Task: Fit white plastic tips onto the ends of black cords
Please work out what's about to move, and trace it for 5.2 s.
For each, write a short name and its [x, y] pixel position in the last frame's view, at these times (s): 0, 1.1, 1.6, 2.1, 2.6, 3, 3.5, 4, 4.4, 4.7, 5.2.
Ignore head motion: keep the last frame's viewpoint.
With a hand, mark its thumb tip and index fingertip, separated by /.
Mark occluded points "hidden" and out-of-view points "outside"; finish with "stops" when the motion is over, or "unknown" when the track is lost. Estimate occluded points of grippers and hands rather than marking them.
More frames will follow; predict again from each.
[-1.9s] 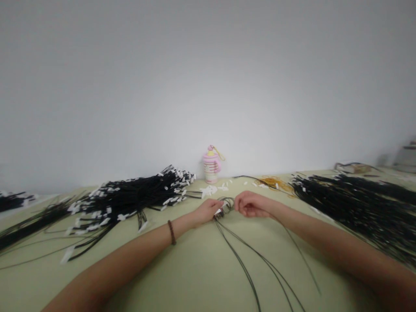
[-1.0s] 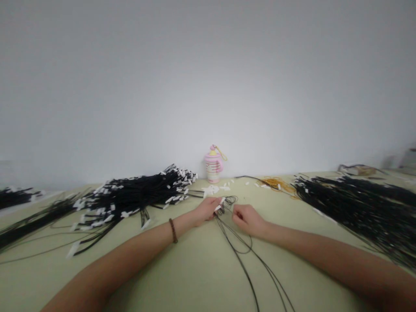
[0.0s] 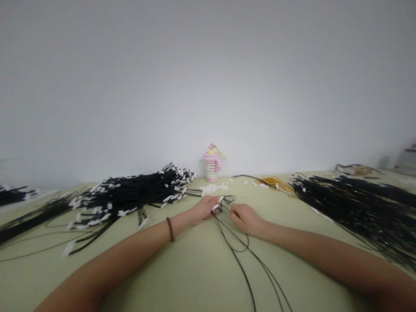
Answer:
black cord bundle with white plastic tips: [219, 206] [225, 214] [226, 214] [225, 216] [225, 217] [225, 217] [224, 213] [224, 213] [217, 202] [217, 192] [223, 210]
left hand: [221, 196]/[220, 207] [227, 205]/[224, 217] [229, 207]/[225, 218] [230, 209]/[224, 219] [230, 209]/[224, 219] [230, 209]/[225, 219] [228, 205]/[225, 217] [229, 205]/[225, 216] [219, 190]/[218, 200] [219, 181]/[220, 191] [228, 204]/[222, 215]
right hand: [233, 214]/[233, 219] [231, 220]/[232, 224] [230, 219]/[231, 223] [229, 220]/[231, 223] [229, 219]/[230, 223] [229, 219]/[230, 223] [228, 217]/[230, 223] [228, 219]/[231, 224] [234, 219]/[232, 222] [232, 216]/[228, 216] [239, 198]/[235, 197]

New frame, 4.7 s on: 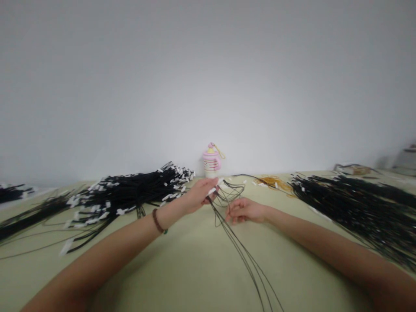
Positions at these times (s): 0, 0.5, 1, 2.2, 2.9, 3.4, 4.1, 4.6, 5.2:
black cord bundle with white plastic tips: [216, 191] [222, 209] [220, 210] [220, 210] stops
left hand: [218, 180]/[219, 189] [227, 203]/[221, 214] [224, 200]/[220, 212] [224, 200]/[221, 212] [223, 199]/[221, 211] stops
right hand: [231, 215]/[227, 215] [238, 197]/[234, 196] [225, 227]/[224, 230] [227, 220]/[223, 218] [235, 204]/[232, 204] [237, 192]/[235, 191] [246, 187]/[245, 191] [233, 209]/[231, 216] [229, 211]/[227, 220]

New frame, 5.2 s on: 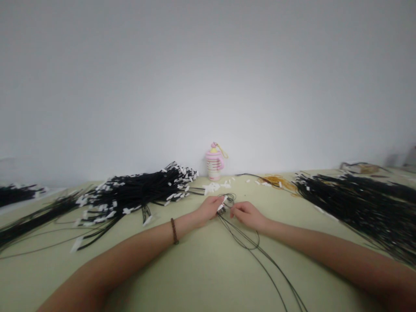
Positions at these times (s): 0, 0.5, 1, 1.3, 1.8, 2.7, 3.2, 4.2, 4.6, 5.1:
black cord bundle with white plastic tips: [222, 206] [223, 207] [223, 208] [223, 208] [224, 208] [228, 214] [229, 214] [227, 211] stops
left hand: [227, 196]/[225, 208] [227, 196]/[225, 209] [227, 197]/[225, 209] [227, 197]/[225, 210] [226, 198]/[226, 211] [233, 206]/[226, 218] [234, 205]/[226, 218] [231, 200]/[227, 212] stops
right hand: [233, 210]/[231, 219] [234, 211]/[231, 218] [234, 214]/[233, 222] [234, 213]/[233, 222] [234, 214]/[233, 222] [233, 218]/[233, 225] [234, 217]/[233, 224] [234, 216]/[238, 223] stops

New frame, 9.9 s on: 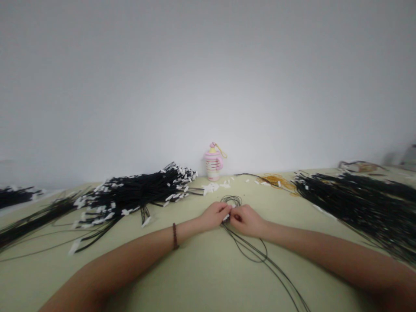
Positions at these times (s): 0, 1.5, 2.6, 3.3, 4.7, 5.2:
left hand: [233, 206]/[227, 217] [232, 207]/[227, 217] [232, 207]/[227, 218] [233, 206]/[227, 217] [226, 196]/[226, 207] [227, 197]/[226, 209]
right hand: [233, 218]/[234, 224] [233, 218]/[233, 224] [233, 219]/[234, 224] [233, 218]/[233, 225] [233, 208]/[234, 212] [233, 208]/[236, 213]

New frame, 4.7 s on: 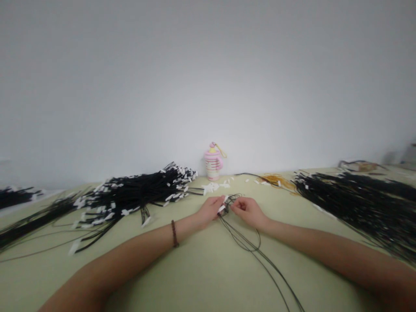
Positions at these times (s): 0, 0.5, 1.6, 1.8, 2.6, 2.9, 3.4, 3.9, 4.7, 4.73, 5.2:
right hand: [232, 208]/[234, 212] [233, 208]/[236, 213] [253, 173]/[251, 175] [251, 173]/[250, 175] [231, 209]/[232, 213] stops

